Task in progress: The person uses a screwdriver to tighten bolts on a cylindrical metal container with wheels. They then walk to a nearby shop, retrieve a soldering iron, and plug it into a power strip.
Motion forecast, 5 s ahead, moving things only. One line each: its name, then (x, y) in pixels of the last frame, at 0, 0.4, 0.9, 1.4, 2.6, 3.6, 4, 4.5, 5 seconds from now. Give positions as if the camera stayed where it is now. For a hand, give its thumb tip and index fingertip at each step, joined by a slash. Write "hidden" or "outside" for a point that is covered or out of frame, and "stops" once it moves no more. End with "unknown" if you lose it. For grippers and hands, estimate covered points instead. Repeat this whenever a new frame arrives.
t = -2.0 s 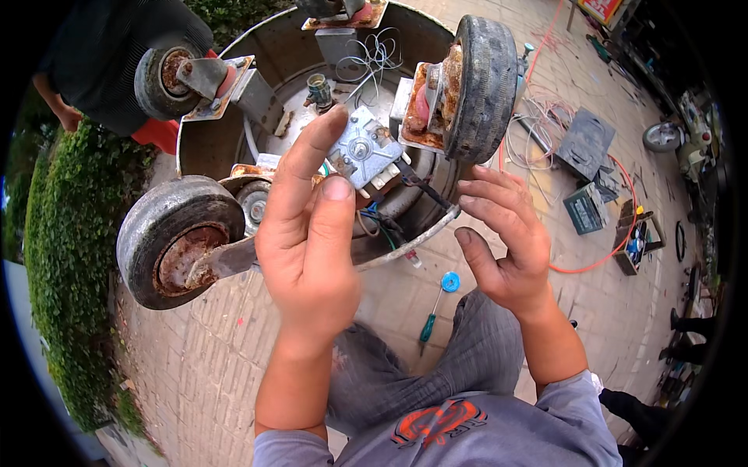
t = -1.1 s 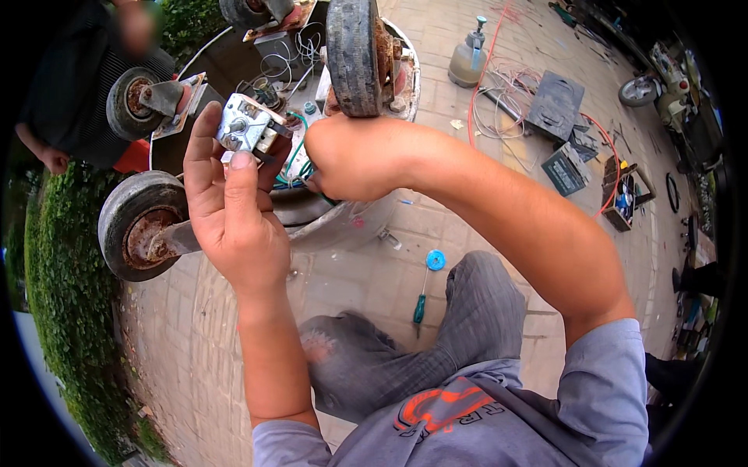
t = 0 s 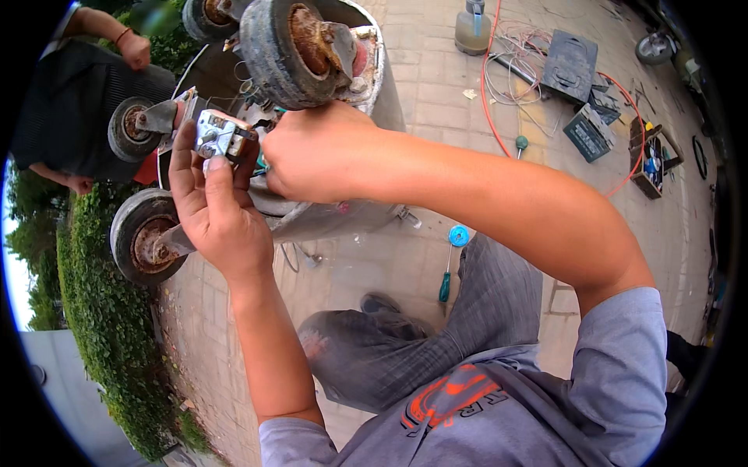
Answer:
cylindrical steel container with caster wheels: (280, 105) (249, 128) (238, 125) (264, 125) (247, 128) (234, 149) (229, 129) (272, 116) (266, 113)
small metal and white thermostat switch: (223, 139) (269, 132) (298, 198) (295, 211) hidden hidden (343, 194) (295, 211) (316, 242)
grey power cord: (290, 257) (290, 257) hidden hidden (244, 63) (246, 112) (225, 81) (223, 99) (222, 118)
left hand: (215, 157)/(192, 121) (280, 166)/(237, 128) (243, 283)/(246, 268) (158, 123)/(173, 118) (216, 68)/(223, 68) (206, 74)/(216, 72) (205, 88)/(216, 84) (185, 95)/(196, 93) (209, 108)/(220, 106)
right hand: (288, 172)/(305, 165) (291, 171)/(272, 158) (316, 181)/(310, 171) (323, 184)/(318, 178) (369, 181)/(359, 159) (363, 177)/(370, 161) (337, 177)/(325, 163) (310, 190)/(319, 176) (330, 213)/(323, 191)

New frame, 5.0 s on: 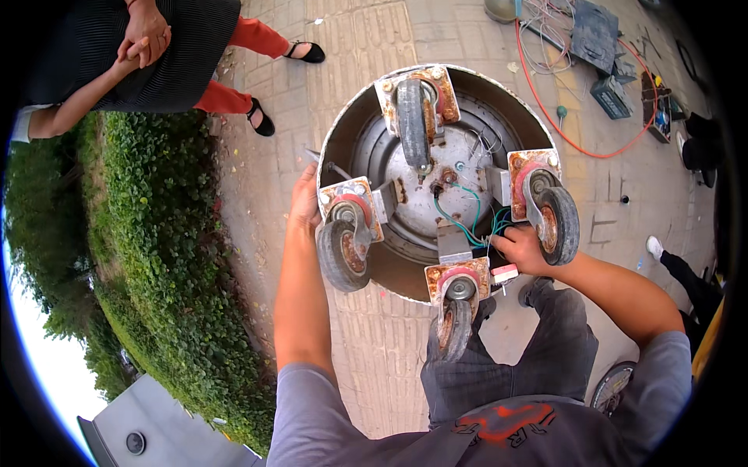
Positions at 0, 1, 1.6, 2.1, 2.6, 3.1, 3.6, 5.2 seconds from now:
cylindrical steel container with caster wheels: (435, 187) (415, 161) (413, 159) (388, 146) (390, 142) (415, 161) (423, 174) (421, 180)
grey power cord: (311, 155) (309, 149) (299, 155) (300, 154) (301, 153) (316, 143) (327, 147) (321, 156)
left hand: (325, 167)/(331, 159) (318, 165)/(333, 166) (315, 162)/(325, 166) (318, 161)/(331, 165) (317, 163)/(330, 169) (323, 175)/(328, 163) (323, 177)/(331, 160) (318, 185)/(319, 179)
right hand: (504, 254)/(495, 240) (517, 287)/(507, 260) (339, 178)/(347, 183) (344, 178)/(345, 181) (341, 177)/(340, 184) (341, 175)/(344, 186) (335, 174)/(338, 185) (339, 184)/(339, 185)

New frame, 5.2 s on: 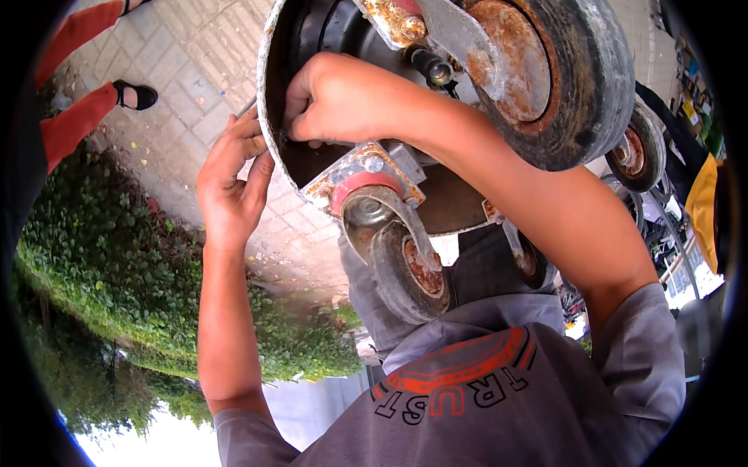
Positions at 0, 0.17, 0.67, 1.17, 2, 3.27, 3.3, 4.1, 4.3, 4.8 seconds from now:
cylindrical steel container with caster wheels: (421, 70) (423, 68) (444, 73) (454, 86) (391, 69) (398, 37) stops
left hand: (270, 152)/(268, 143) (268, 150)/(266, 136) (288, 150)/(276, 126) (273, 155)/(272, 126) (218, 137)/(202, 132) (567, 180)/(544, 182) (574, 178)/(552, 180) unknown
right hand: (303, 134)/(300, 130) (301, 133)/(301, 131) (311, 131)/(313, 131) (326, 175)/(328, 159) (548, 181)/(543, 180) (633, 159)/(630, 152) (638, 152)/(636, 145) unknown

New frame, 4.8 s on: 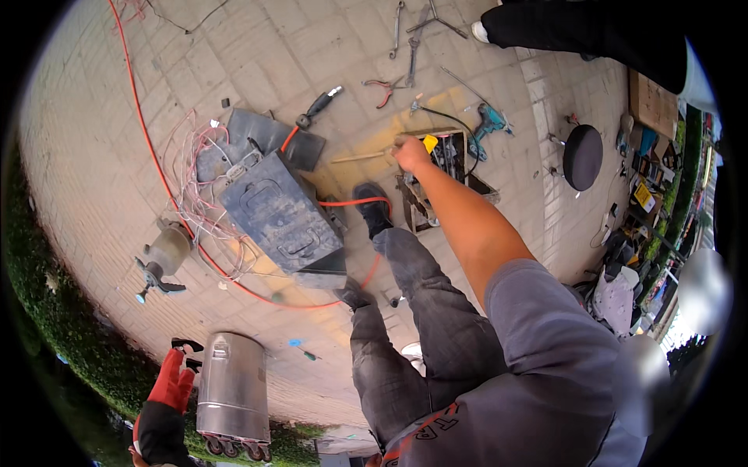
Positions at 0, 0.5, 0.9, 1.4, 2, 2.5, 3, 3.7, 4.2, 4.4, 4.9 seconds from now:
red-handled needle-nose pliers: (385, 89) (385, 89) (380, 151) outside outside outside outside (221, 456) (201, 432) stops
left hand: (373, 440)/(374, 437) (337, 340)/(335, 328) (373, 415)/(376, 413) outside/(314, 447) outside outside (384, 438)/(390, 430) (272, 450)/(275, 445) (217, 426)/(221, 421) (206, 417)/(211, 413) (202, 415)/(207, 412)
right hand: (389, 152)/(395, 144) (378, 107)/(384, 102) (399, 153)/(398, 142) (348, 458)/(345, 451) outside outside outside (224, 462)/(221, 458) (202, 439)/(199, 435) stops

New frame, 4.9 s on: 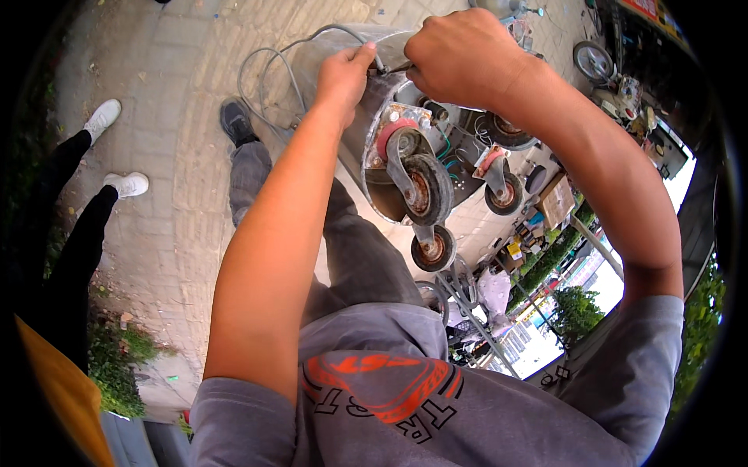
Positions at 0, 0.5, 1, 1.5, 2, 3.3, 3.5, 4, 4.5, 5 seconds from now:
red-handled needle-nose pliers: (402, 68) (404, 73) (407, 63) (408, 61) (411, 67) (408, 72) (446, 80) (429, 107) (421, 99) (413, 97)
grey power cord: (310, 37) (308, 40) (309, 38) (310, 38) (313, 38) (332, 28) stops
left hand: (371, 46)/(376, 58) (371, 44)/(374, 59) (372, 43)/(374, 55) (376, 45)/(373, 62) (365, 39)/(375, 53) (383, 103)/(368, 88) (371, 102)/(361, 87) (355, 96)/(347, 84) (356, 95)/(357, 101) (354, 96)/(356, 101)
right hand: (436, 65)/(441, 66) (440, 80)/(444, 79) (437, 69)/(443, 64) (441, 61)/(456, 57) (442, 70)/(447, 65) (426, 83)/(439, 79) (462, 104)/(466, 93) (437, 126)/(430, 121) (433, 111)/(421, 109) (428, 108)/(415, 106)

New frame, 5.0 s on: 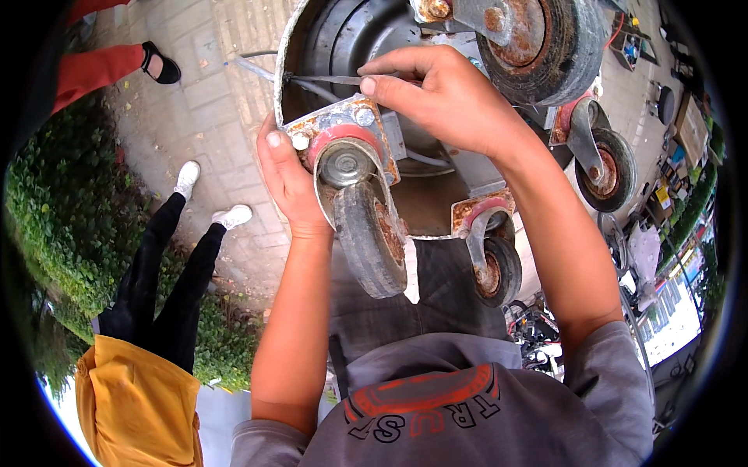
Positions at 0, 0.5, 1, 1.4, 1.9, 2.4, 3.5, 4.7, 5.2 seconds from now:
cylindrical steel container with caster wheels: (427, 99) (426, 96) (417, 93) (416, 90) (431, 95) (429, 94) (437, 89) (439, 95) (430, 96)
red-handled needle-nose pliers: (348, 81) (349, 83) (347, 79) (327, 86) (312, 88) (317, 88) (311, 80) (307, 81) (300, 89)
left hand: (266, 135)/(301, 120) (263, 137)/(299, 125) (260, 140)/(295, 128) (260, 140)/(290, 119) (267, 138)/(284, 120) (281, 97)/(293, 95) (284, 98)/(309, 106) (287, 110)/(303, 116) (265, 115)/(298, 116)
right hand: (370, 88)/(374, 85) (368, 91)/(368, 84) (366, 94)/(377, 84) (352, 136)/(381, 113) (339, 136)/(360, 118) (346, 125)/(352, 107) (320, 117)/(328, 120) (309, 103)/(315, 141) (300, 111)/(306, 138)

